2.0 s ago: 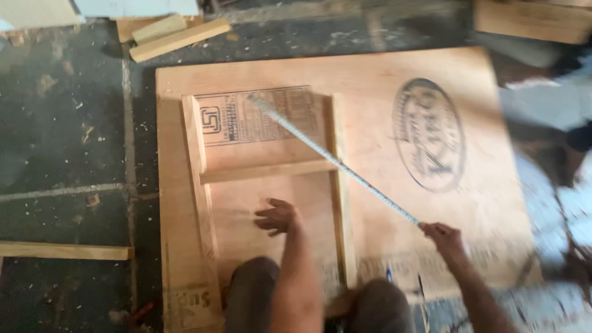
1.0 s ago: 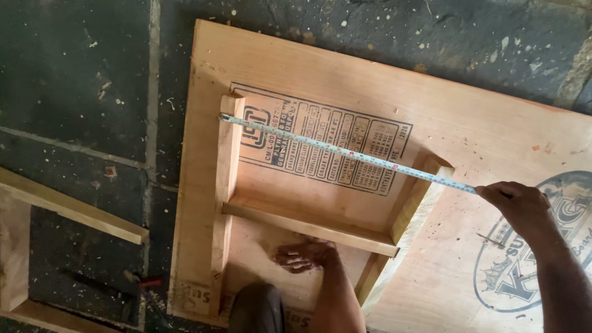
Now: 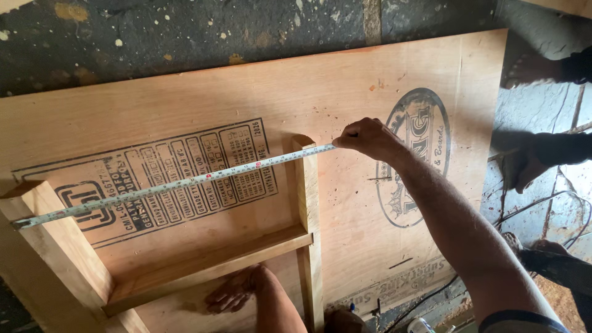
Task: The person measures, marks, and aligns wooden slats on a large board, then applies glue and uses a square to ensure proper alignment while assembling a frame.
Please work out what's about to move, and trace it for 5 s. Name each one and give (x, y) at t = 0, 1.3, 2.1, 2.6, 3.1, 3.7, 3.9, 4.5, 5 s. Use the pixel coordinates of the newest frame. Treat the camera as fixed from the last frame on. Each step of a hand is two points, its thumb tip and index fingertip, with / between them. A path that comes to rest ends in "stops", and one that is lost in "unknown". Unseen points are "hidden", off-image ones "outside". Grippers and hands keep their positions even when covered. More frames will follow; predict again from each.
blue tape measure: (344, 142) hidden hidden (402, 313) (417, 331) outside (423, 331) (418, 328) (421, 307)
right hand: (335, 144)/(342, 147) (388, 265)/(385, 258) unknown

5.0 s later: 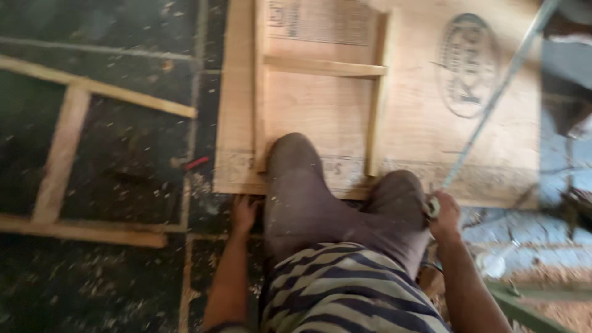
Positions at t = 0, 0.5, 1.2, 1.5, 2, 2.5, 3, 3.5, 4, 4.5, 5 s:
blue tape measure: (433, 206) (427, 193) (393, 134) (405, 144) stops
H-shaped wooden frame: (325, 68) (325, 68) (325, 68) (328, 35) (324, 43) (318, 54) (317, 58) (329, 62) (334, 68) (329, 55) (323, 42)
left hand: (256, 198)/(248, 191) (226, 191)/(224, 190) (253, 125)/(238, 113) (264, 123)/(248, 102) (260, 130)/(247, 107) (260, 141)/(246, 120) (260, 143)/(247, 124) (259, 143)/(245, 123) (262, 144)/(248, 124) (263, 141)/(251, 119) (260, 143)/(248, 124)
right hand: (442, 188)/(436, 190) (430, 179)/(427, 181) (386, 137)/(392, 133) (359, 126)/(368, 122) (357, 127)/(364, 122) (358, 139)/(365, 132) (362, 144)/(368, 137) (363, 154)/(373, 143) stops

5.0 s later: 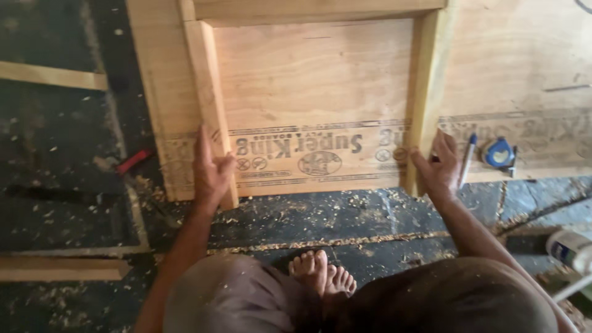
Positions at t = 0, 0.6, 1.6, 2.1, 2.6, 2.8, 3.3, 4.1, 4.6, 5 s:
H-shaped wooden frame: (319, 7) (314, 11) (313, 11) (312, 53) (314, 63) (302, 50) (303, 44) (291, 21) (288, 19) (290, 8)

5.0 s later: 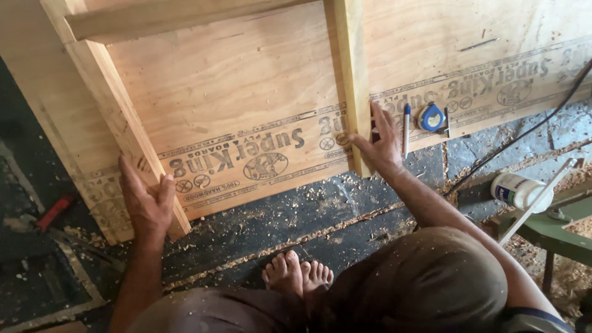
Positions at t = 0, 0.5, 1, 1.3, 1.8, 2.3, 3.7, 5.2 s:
blue tape measure: (431, 118) (433, 114) (483, 127) (545, 216) outside outside (504, 228) (464, 165)
H-shaped wooden frame: (199, 11) (224, 8) (228, 9) (207, 17) (215, 8) stops
left hand: (170, 178)/(120, 156) (169, 203)/(137, 185) (162, 231)/(146, 221) (144, 243)/(136, 232) outside outside (280, 282)/(242, 245) (264, 256)/(214, 228)
right hand: (354, 136)/(374, 101) (409, 125)/(416, 98) (457, 125)/(472, 110) (548, 191)/(544, 169) outside outside (479, 204)/(482, 189) (449, 169)/(453, 146)

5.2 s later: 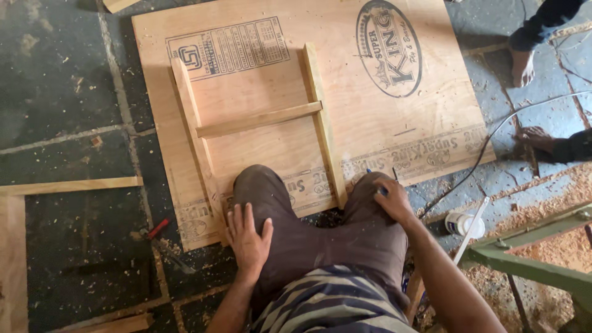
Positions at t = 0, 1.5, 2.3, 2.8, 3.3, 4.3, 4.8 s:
blue tape measure: (382, 190) (365, 158) stops
H-shaped wooden frame: (259, 119) (274, 114) (273, 113) (272, 118) (270, 121) stops
left hand: (268, 221)/(247, 205) (223, 212)/(223, 213) (223, 215)/(226, 216) (225, 214)/(231, 216) (238, 218)/(229, 215) (228, 215)/(231, 220) (224, 213)/(231, 215)
right hand: (375, 193)/(376, 181) (339, 172)/(348, 156) (336, 176)/(346, 158) (343, 176)/(349, 162) stops

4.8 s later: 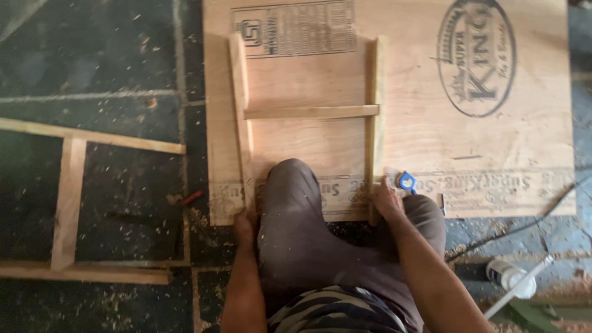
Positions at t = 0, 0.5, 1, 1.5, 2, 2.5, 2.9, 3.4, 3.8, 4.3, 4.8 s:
blue tape measure: (406, 181) (406, 181) (406, 177) (399, 179) (349, 227) (337, 293) (379, 216) (382, 186) (381, 189) (379, 192) (377, 196)
H-shaped wooden frame: (311, 112) (315, 111) (307, 113) (307, 118) (307, 118) (307, 118) (307, 118) (281, 109) (293, 128) (291, 125) (280, 113)
left hand: (245, 201)/(251, 203) (246, 203)/(254, 207) (243, 205)/(244, 204) (287, 190)/(276, 181) (346, 214)/(347, 218) (292, 248)/(293, 249) (218, 201)/(218, 199) (236, 201)/(232, 192) (242, 203)/(240, 188) stops
right hand: (374, 193)/(385, 175) (370, 196)/(387, 174) (391, 178)/(402, 166) (390, 182)/(400, 167) (349, 239)/(349, 216) (338, 286)/(334, 280) (369, 212)/(376, 210) (365, 187)/(371, 186) (355, 185)/(365, 183) (351, 184)/(357, 187) (349, 184)/(355, 189)

